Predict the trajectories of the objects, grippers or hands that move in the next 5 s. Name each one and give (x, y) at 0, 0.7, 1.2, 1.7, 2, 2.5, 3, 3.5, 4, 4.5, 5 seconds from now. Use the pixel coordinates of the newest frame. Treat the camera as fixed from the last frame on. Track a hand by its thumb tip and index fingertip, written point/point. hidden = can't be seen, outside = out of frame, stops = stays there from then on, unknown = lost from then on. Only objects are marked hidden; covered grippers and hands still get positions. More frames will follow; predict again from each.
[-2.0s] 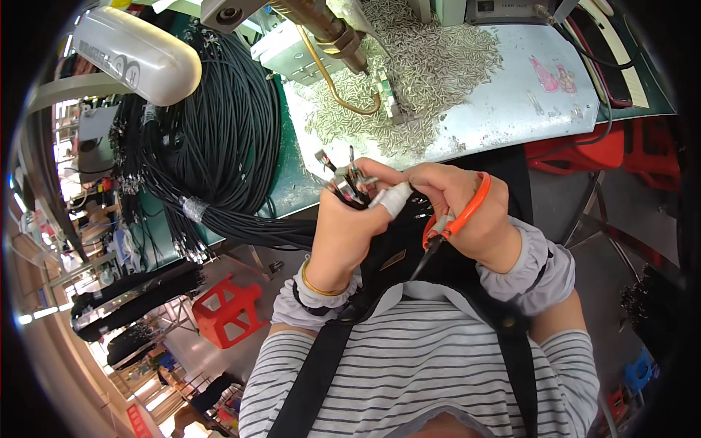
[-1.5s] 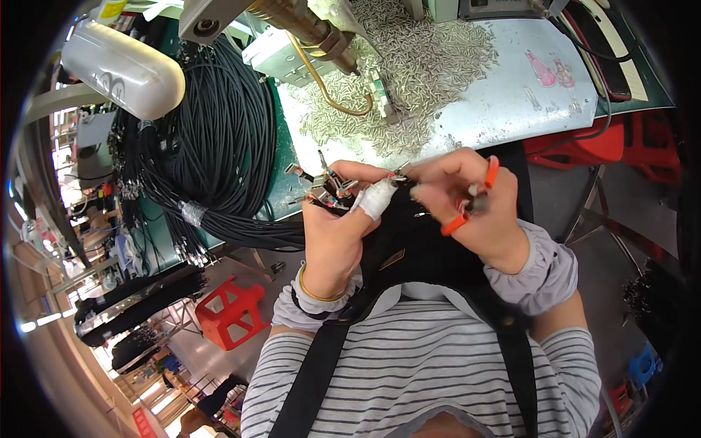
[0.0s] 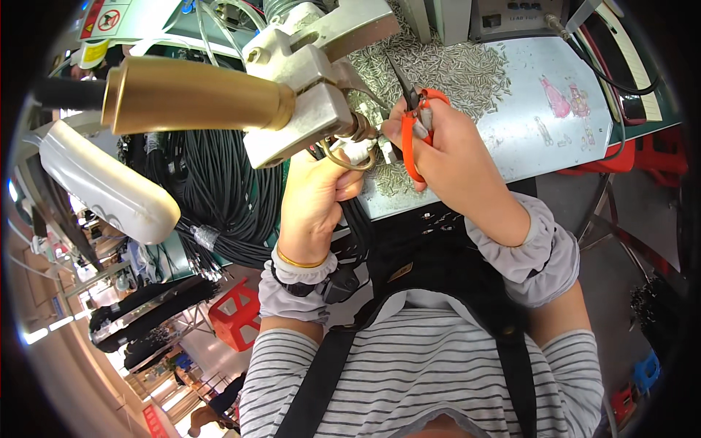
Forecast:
orange-handled scissors: (415, 118) (479, 181) (463, 216) (456, 265) (473, 214) (465, 230) (431, 233) (455, 212) (416, 112) (418, 116) (503, 193)
bunch of black cables with metal plugs: (320, 150) (324, 214) (345, 229) (352, 247) (343, 235) (361, 246) (334, 239) (326, 175) (312, 138) (314, 144) (373, 198)
left hand: (357, 143)/(354, 129) (376, 204)/(379, 179) (394, 236)/(398, 212) (401, 232)/(389, 211) (396, 232)/(385, 208) (401, 225)/(394, 208) (392, 227)/(383, 211) (371, 173)/(370, 163) (355, 137)/(357, 132) (364, 142)/(359, 137) (398, 196)/(407, 175)
right hand: (390, 131)/(399, 124) (432, 168)/(426, 154) (422, 208)/(407, 190) (419, 224)/(413, 213) (418, 221)/(412, 210) (422, 215)/(424, 209) (415, 238)/(434, 228) (414, 211)/(421, 220) (387, 125)/(394, 126) (392, 131)/(400, 128) (466, 164)/(461, 157)

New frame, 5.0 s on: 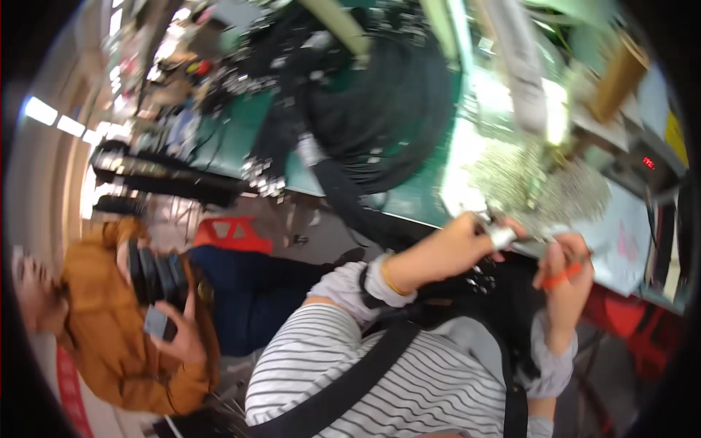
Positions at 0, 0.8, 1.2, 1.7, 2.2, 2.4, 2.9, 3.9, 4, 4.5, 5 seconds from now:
orange-handled scissors: (564, 274) (554, 296) (540, 300) (503, 308) (493, 300) (487, 314) (559, 293) (642, 277) (637, 267) (610, 280) (612, 253)
bunch of black cables with metal plugs: (486, 224) (511, 268) (488, 234) (489, 279) (459, 257) (461, 269) (431, 240) (383, 241) (393, 239) (436, 243) (437, 232)
left hand: (509, 234)/(517, 224) (511, 288)/(519, 276) (501, 262)/(508, 257) (500, 305)/(508, 293) (482, 288)/(483, 280) (481, 302)/(482, 294) (465, 251)/(476, 241) (422, 267)/(420, 263) (428, 263)/(426, 261) (466, 261)/(466, 259) (466, 250)/(467, 245)
right hand: (554, 242)/(552, 236) (534, 272)/(533, 266) (518, 277)/(515, 274) (481, 296)/(480, 282) (494, 307)/(491, 287) (480, 314)/(481, 296) (560, 304)/(569, 287) (634, 285)/(647, 276) (633, 284)/(647, 275) (600, 277)/(615, 266) (603, 268)/(612, 261)

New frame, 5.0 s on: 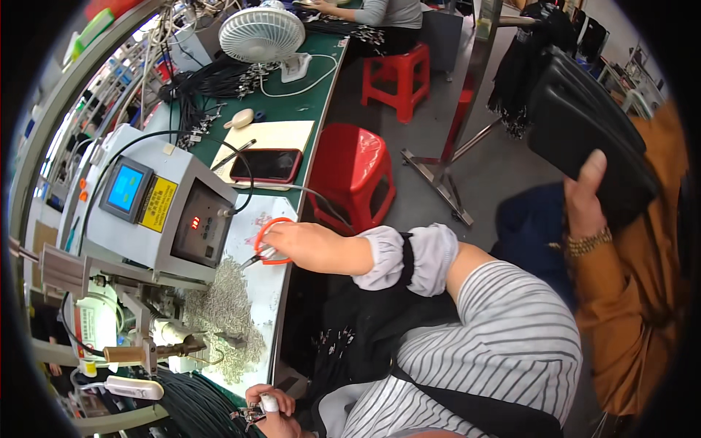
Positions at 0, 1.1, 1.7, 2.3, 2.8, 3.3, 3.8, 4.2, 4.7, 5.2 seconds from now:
bunch of black cables with metal plugs: (252, 413) (271, 393) (325, 355) (324, 355) (328, 356) (378, 367) (384, 373) (385, 360) (365, 335) (363, 333)
left hand: (265, 393)/(266, 389) (289, 384)/(289, 380) (340, 354)/(345, 348) (339, 355)/(342, 349) (341, 359)/(342, 349) (379, 363)/(390, 345) (384, 374)/(398, 360) (382, 365)/(394, 349) (364, 342)/(359, 332) (365, 339)/(356, 328)
right hand: (283, 250)/(274, 243) (426, 306)/(414, 289) (458, 290)/(449, 283) (465, 296)/(461, 287) (341, 339)/(328, 328) (449, 324)/(443, 325) (459, 313)/(449, 303) (446, 315)/(435, 303) (389, 319)/(387, 317) (400, 318)/(390, 318)

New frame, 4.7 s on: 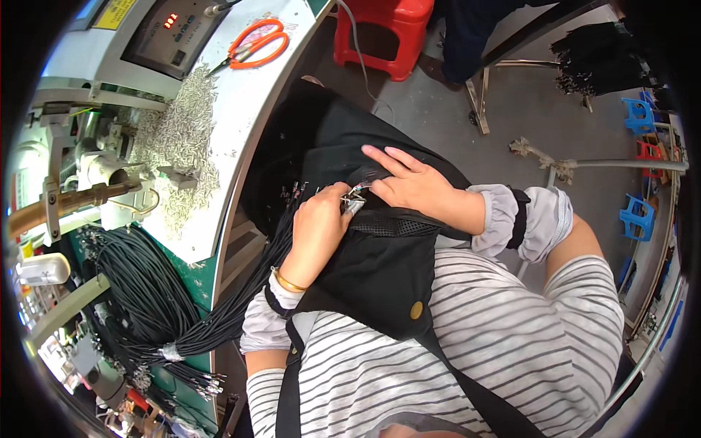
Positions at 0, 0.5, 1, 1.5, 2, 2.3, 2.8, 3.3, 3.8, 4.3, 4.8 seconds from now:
orange-handled scissors: (252, 48) (252, 48) (252, 48) (252, 48) (252, 48) (252, 48) (262, 45) (282, 134) (253, 180) (258, 205) (260, 199)
bunch of black cables with metal plugs: (353, 198) (351, 195) (346, 207) (318, 206) (253, 240) (215, 243) (201, 259) (226, 250) (205, 248) (213, 255) (209, 251)
left hand: (348, 207)/(346, 192) (351, 202)/(345, 186) (350, 219)/(348, 199) (333, 212)/(330, 200) (281, 224)/(280, 210) (235, 227)/(225, 212) (217, 235)/(218, 215) (228, 222)/(223, 212) (226, 234)/(224, 214) (224, 220)/(218, 218) (229, 217)/(222, 216)
right hand: (387, 187)/(386, 184) (402, 191)/(391, 187) (397, 194)/(390, 190) (355, 218)/(353, 209) (488, 176)/(484, 172) (286, 40)/(268, 35) (281, 30)/(264, 24) (261, 173)/(254, 167) (232, 195)/(219, 186) (238, 206)/(213, 204) (242, 200)/(232, 197)

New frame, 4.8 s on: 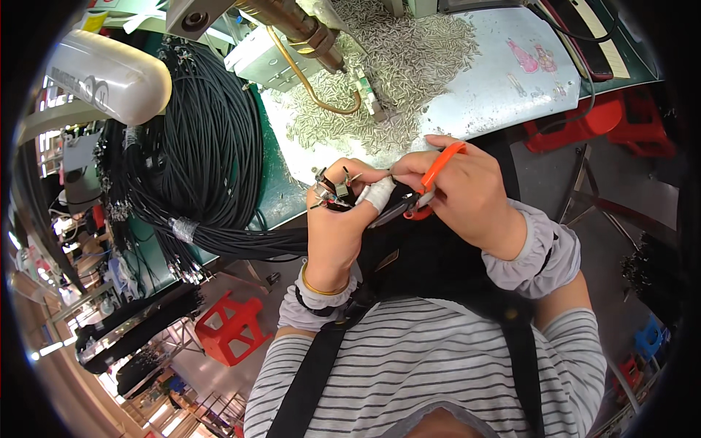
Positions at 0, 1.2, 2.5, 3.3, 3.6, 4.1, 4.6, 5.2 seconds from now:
orange-handled scissors: (424, 192) (465, 197) (397, 80) (416, 103) (436, 138) (438, 109) (395, 81) (398, 86)
bunch of black cables with metal plugs: (335, 194) (342, 192) (298, 108) (299, 136) (311, 181) (297, 122) (297, 106) (295, 112)
left hand: (386, 183)/(380, 175) (390, 196)/(386, 180) (337, 103)/(335, 101) (347, 134)/(350, 119) (357, 179)/(359, 162) (342, 114)/(343, 107) (336, 102)/(337, 98) (340, 106)/(340, 104)
right hand: (411, 179)/(409, 171) (421, 175)/(430, 166) (373, 90)/(379, 95) (383, 110)/(388, 111) (393, 153)/(389, 159) (404, 113)/(398, 107) (374, 87)/(381, 95) (376, 89)/(380, 92)

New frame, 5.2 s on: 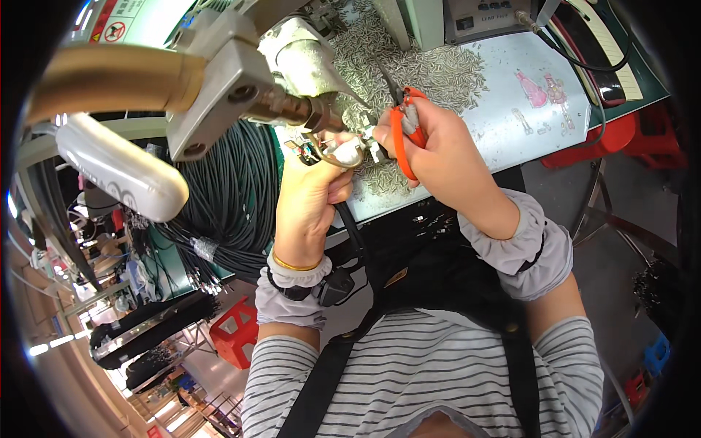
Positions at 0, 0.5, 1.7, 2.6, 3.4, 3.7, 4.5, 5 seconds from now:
orange-handled scissors: (405, 123) (414, 214) (438, 235) (437, 248) (432, 238) (414, 236) (399, 114) (399, 115)
bunch of black cables with metal plugs: (307, 151) (344, 230) (327, 234) (341, 239) (327, 251) (324, 248) (309, 147) (309, 148)
left hand: (348, 146)/(349, 142) (378, 215)/(386, 208) (366, 235)/(371, 210) (390, 237)/(382, 219) (376, 242)/(368, 225) (376, 232)/(365, 216) (349, 143)/(349, 139) (349, 145)/(350, 135)
right hand: (382, 129)/(388, 131) (423, 189)/(418, 173) (402, 222)/(395, 216) (411, 223)/(405, 218) (408, 249)/(424, 234) (400, 243)/(422, 235) (375, 124)/(385, 128) (376, 127)/(387, 133)

